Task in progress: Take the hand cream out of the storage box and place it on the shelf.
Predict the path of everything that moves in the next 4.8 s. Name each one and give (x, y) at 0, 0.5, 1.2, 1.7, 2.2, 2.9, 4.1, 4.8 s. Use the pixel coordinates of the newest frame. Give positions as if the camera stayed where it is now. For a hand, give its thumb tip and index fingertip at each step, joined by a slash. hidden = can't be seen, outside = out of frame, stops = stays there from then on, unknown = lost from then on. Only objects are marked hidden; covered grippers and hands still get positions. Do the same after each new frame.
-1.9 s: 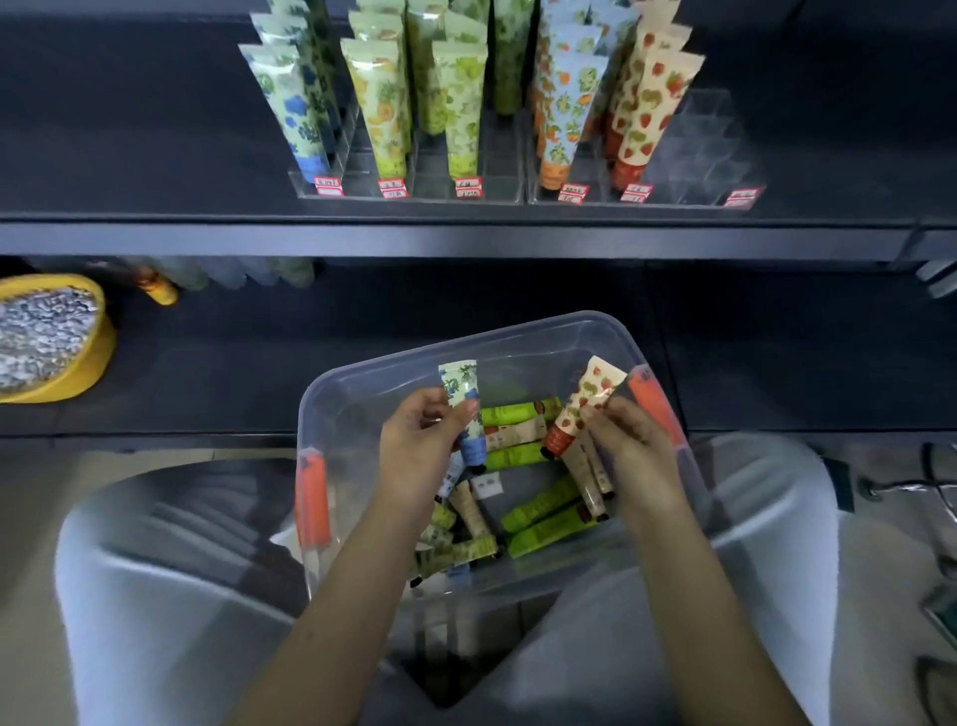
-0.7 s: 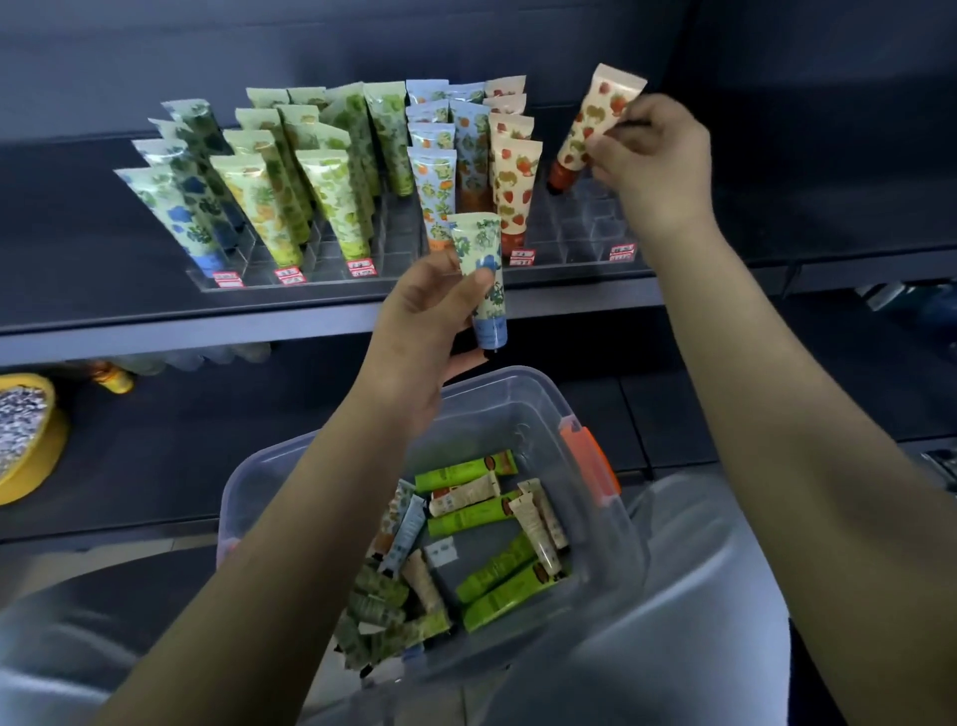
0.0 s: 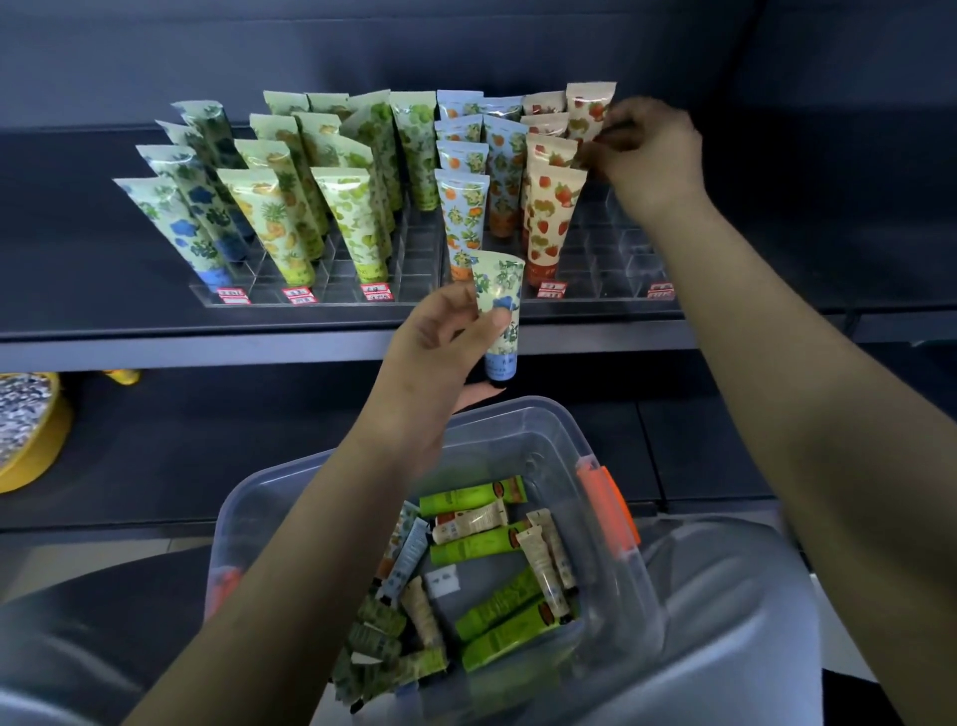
blueberry-print hand cream tube: (499, 314) (483, 308) (273, 307) (60, 66) (168, 94) (246, 145) (245, 134) (245, 134)
left hand: (505, 312)/(499, 302) (485, 325)/(482, 293) (301, 343)/(298, 329) (194, 307)/(122, 249) (229, 282)/(199, 258) (230, 281)/(203, 256) (160, 375)/(146, 299) (352, 602)/(347, 599)
right hand: (583, 148)/(591, 130) (598, 148)/(611, 116) (239, 259)/(254, 229) outside (145, 40)/(160, 26) (233, 123)/(243, 108) (321, 383)/(325, 309) (489, 568)/(494, 546)

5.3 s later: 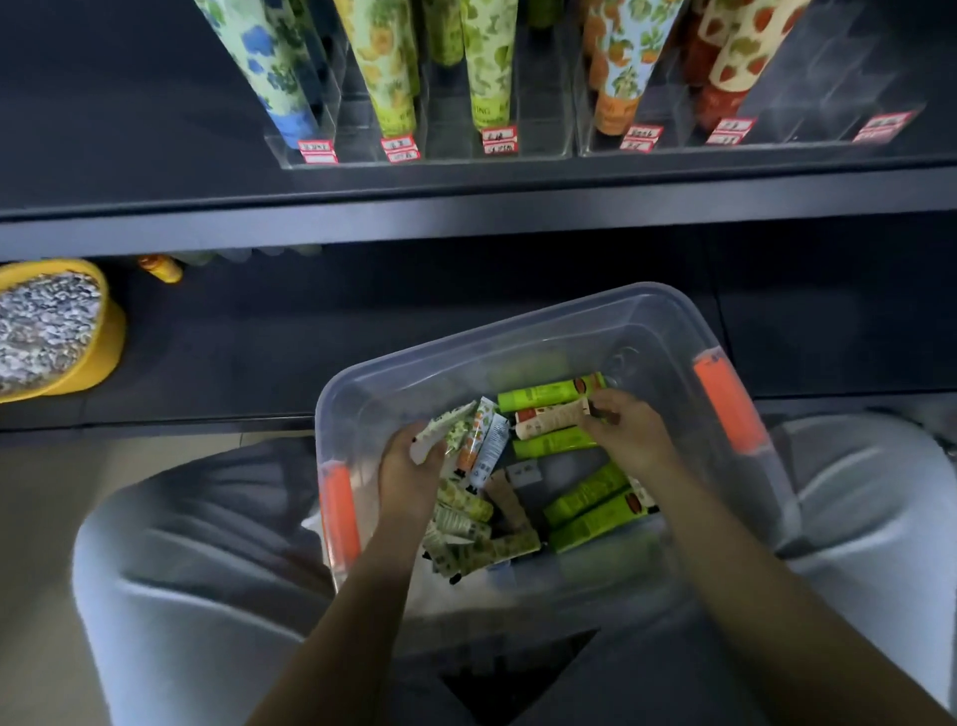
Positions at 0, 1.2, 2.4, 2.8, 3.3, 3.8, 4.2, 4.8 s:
cream strawberry-print hand cream tube: (550, 419) (547, 424) (887, 188) outside outside outside outside outside
blueberry-print hand cream tube: (443, 424) (473, 434) (565, 274) (632, 190) (624, 172) (593, 175) (549, 162) outside
left hand: (441, 439)/(427, 421) (478, 432)/(464, 439) (587, 315)/(574, 277) (671, 252)/(665, 213) (660, 215)/(655, 168) (621, 231)/(611, 175) (557, 242)/(550, 175) (294, 168)/(170, 65)
right hand: (579, 418)/(585, 401) (563, 414)/(571, 411) outside outside outside outside outside unknown

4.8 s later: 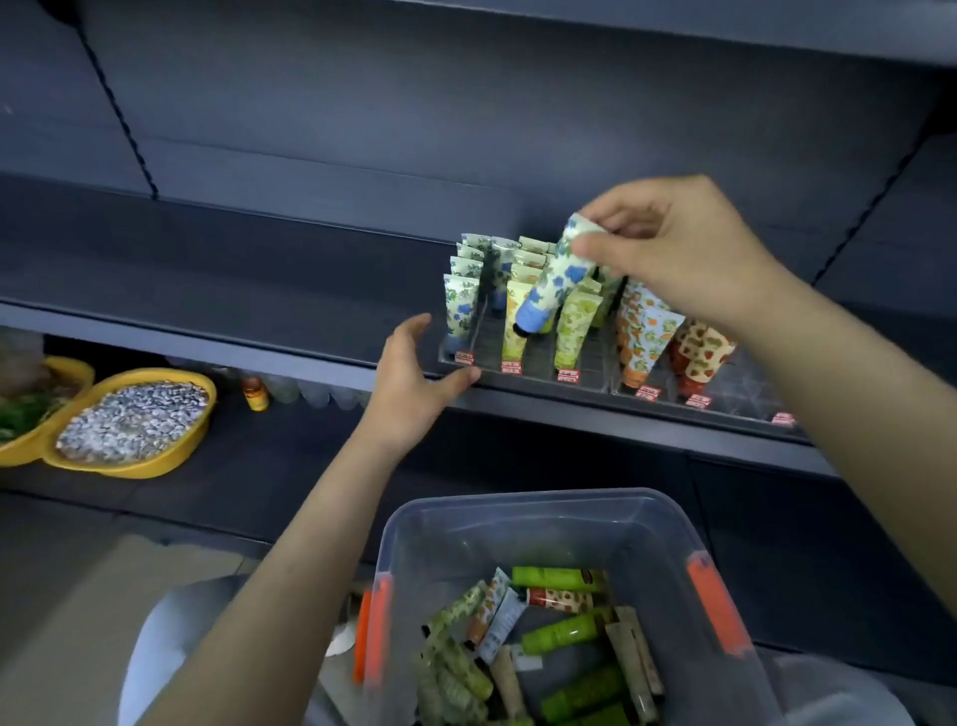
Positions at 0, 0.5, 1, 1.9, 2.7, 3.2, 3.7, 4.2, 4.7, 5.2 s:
blueberry-print hand cream tube: (558, 274) (502, 230) (494, 269) (494, 283) stops
pale green fruit-print hand cream tube: (453, 609) (453, 609) (453, 609) (453, 609) (453, 609) (453, 609) (453, 609) (466, 602) (466, 595) (494, 613)
left hand: (477, 366)/(432, 313) (469, 351)/(442, 327) (470, 349)/(442, 326) (469, 352)/(441, 328) (482, 409)/(477, 373) (491, 628)/(488, 601) (472, 607)/(450, 575) (464, 593)/(452, 584) (467, 593)/(458, 590) (501, 599)/(495, 601)
right hand: (568, 245)/(568, 234) (499, 199)/(505, 191) (486, 251)/(489, 237) (483, 265)/(485, 253) (576, 426)/(575, 387) (597, 657)/(595, 624) (609, 619)/(615, 603) (607, 637)/(613, 627) (607, 636)/(614, 635) (589, 645)/(600, 646)

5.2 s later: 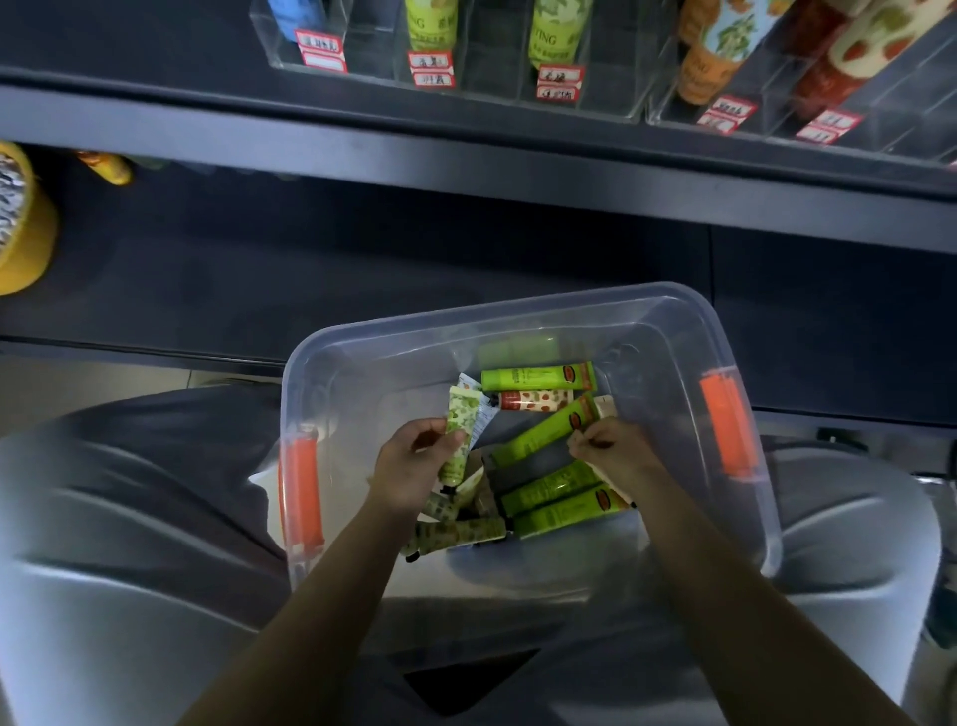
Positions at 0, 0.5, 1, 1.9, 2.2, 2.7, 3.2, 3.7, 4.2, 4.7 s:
cream strawberry-print hand cream tube: (604, 467) (597, 433) (698, 577) outside outside outside outside stops
pale green fruit-print hand cream tube: (458, 434) (477, 418) (489, 525) (840, 97) (770, 114) (731, 135) (702, 75) outside outside outside
left hand: (462, 429)/(456, 427) (479, 427)/(474, 415) (498, 617)/(498, 552) (954, 123)/(947, 38) (884, 137)/(845, 52) (787, 169)/(767, 109) (740, 141)/(742, 80) (615, 95)/outside (340, 25)/outside (339, 31)/outside
right hand: (566, 449)/(577, 447) (621, 395)/(592, 392) (746, 467)/(658, 466) outside outside outside outside unknown

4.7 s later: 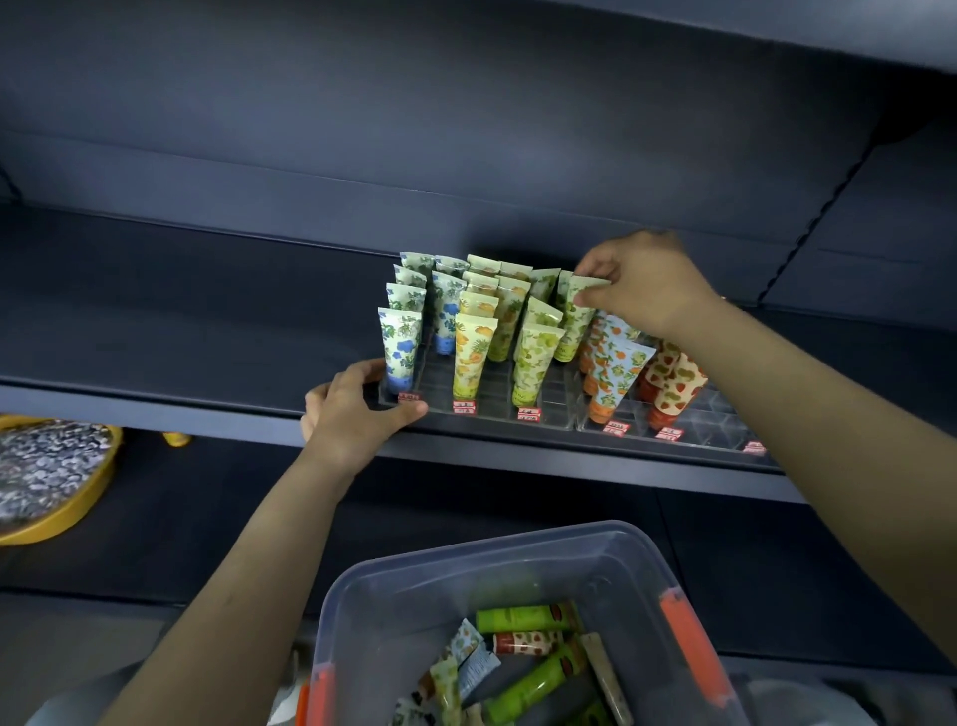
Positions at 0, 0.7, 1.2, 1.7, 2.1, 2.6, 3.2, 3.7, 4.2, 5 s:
pale green fruit-print hand cream tube: (579, 317) (566, 330) stops
cream strawberry-print hand cream tube: (606, 677) (606, 677) (606, 677) (606, 677) (606, 677) (606, 677) (599, 682) (578, 694) (571, 683) (682, 575)
yellow-green pineapple-print hand cream tube: (447, 693) (447, 693) (447, 693) (447, 693) (447, 693) (449, 710) (452, 718) (455, 717) (462, 721) (548, 567)
left hand: (423, 394)/(386, 356) (420, 387)/(384, 356) (415, 400)/(376, 367) (464, 524)/(447, 468) (462, 715)/(454, 663) (451, 704)/(436, 679) (464, 681)/(449, 684) (469, 667)/(455, 679) (470, 667)/(473, 682) (564, 584)/(583, 561)
right hand: (574, 298)/(575, 274) (574, 303)/(570, 292) (589, 323)/(592, 293) (592, 546)/(595, 488) (586, 706)/(586, 670) (604, 687)/(604, 666) (582, 647)/(586, 660) (576, 668)/(573, 672) (557, 669)/(564, 664) (687, 568)/(663, 541)

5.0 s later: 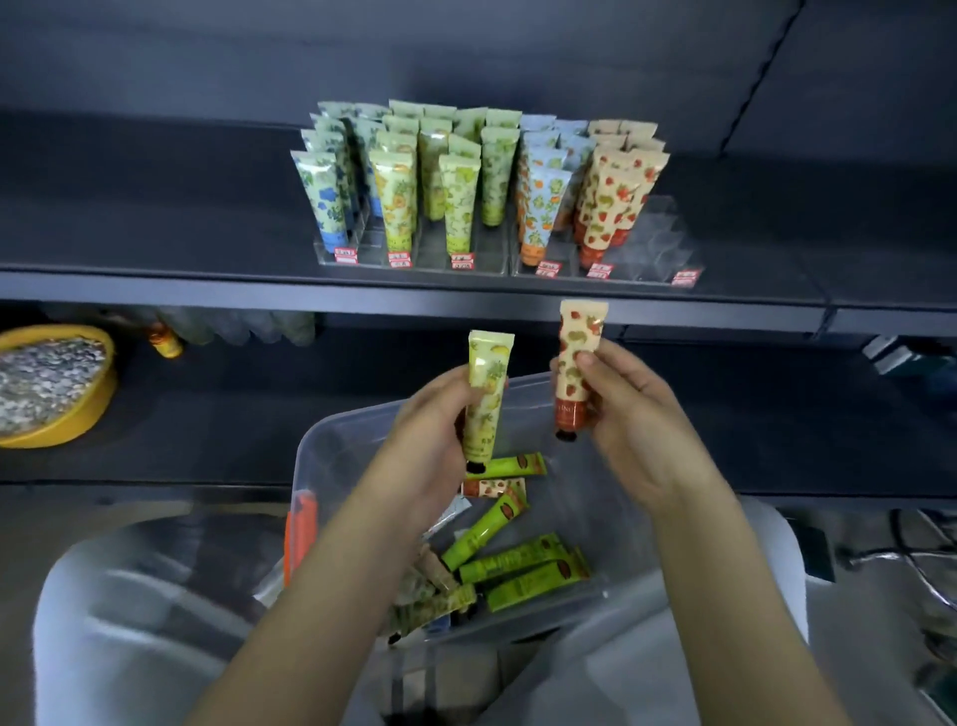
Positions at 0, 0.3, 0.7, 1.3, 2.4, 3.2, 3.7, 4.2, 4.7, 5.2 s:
cream strawberry-print hand cream tube: (576, 367) (674, 267) (665, 203) (640, 217) hidden hidden (642, 211) stops
yellow-green pineapple-print hand cream tube: (484, 398) (519, 314) (523, 290) (508, 292) (438, 202) (428, 177) (430, 189) (422, 187) (427, 194) (427, 194)
left hand: (480, 391)/(501, 375) (524, 311)/(532, 291) (532, 289)/(532, 266) (521, 313)/(516, 286) (379, 268)/(338, 214) (353, 251)/(317, 220) (352, 252)/(316, 220) (352, 254)/(316, 221) (330, 310)/(309, 268) (416, 524)/(408, 502)
right hand: (578, 359)/(561, 342) (675, 266)/(685, 248) (668, 206)/(684, 179) (642, 219)/(652, 198) (420, 177)/(427, 163) (400, 151)/(408, 129) (404, 157)/(414, 131) (413, 132)/(412, 123) (436, 232)/(434, 210) (490, 507)/(490, 489)

